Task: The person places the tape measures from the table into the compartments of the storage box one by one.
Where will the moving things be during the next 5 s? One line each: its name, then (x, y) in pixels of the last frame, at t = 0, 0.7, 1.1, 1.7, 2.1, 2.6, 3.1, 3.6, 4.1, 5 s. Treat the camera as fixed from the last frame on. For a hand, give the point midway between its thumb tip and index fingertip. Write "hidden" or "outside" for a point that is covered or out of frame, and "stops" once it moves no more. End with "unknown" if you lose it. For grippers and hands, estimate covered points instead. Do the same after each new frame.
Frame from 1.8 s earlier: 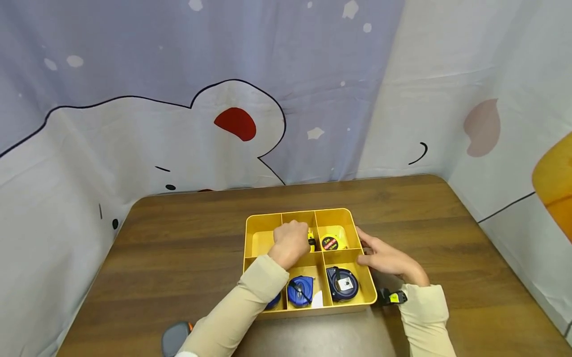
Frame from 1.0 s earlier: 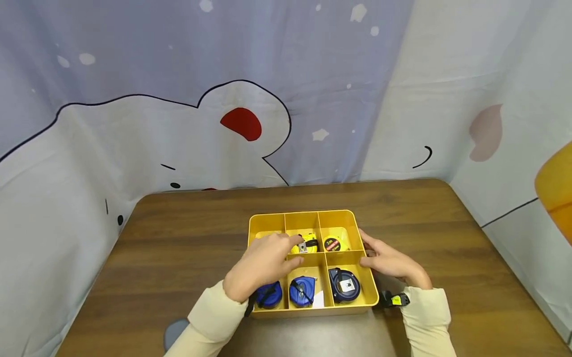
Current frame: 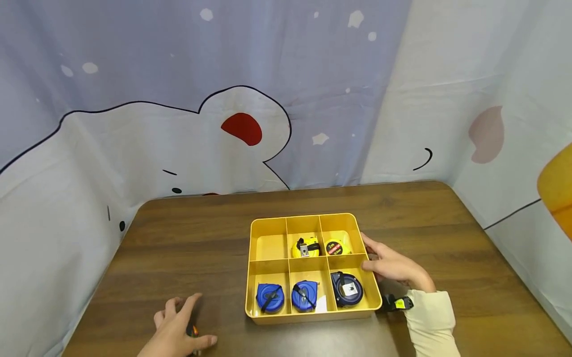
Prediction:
gray and orange tape measure: (190, 334) (188, 334) (187, 334) (188, 327) (198, 308) (214, 283) (246, 262) (268, 242) (275, 237) hidden
left hand: (211, 312) (204, 327) (201, 329) (200, 324) (206, 306) (223, 280) (255, 261) (275, 243) (282, 241) unknown

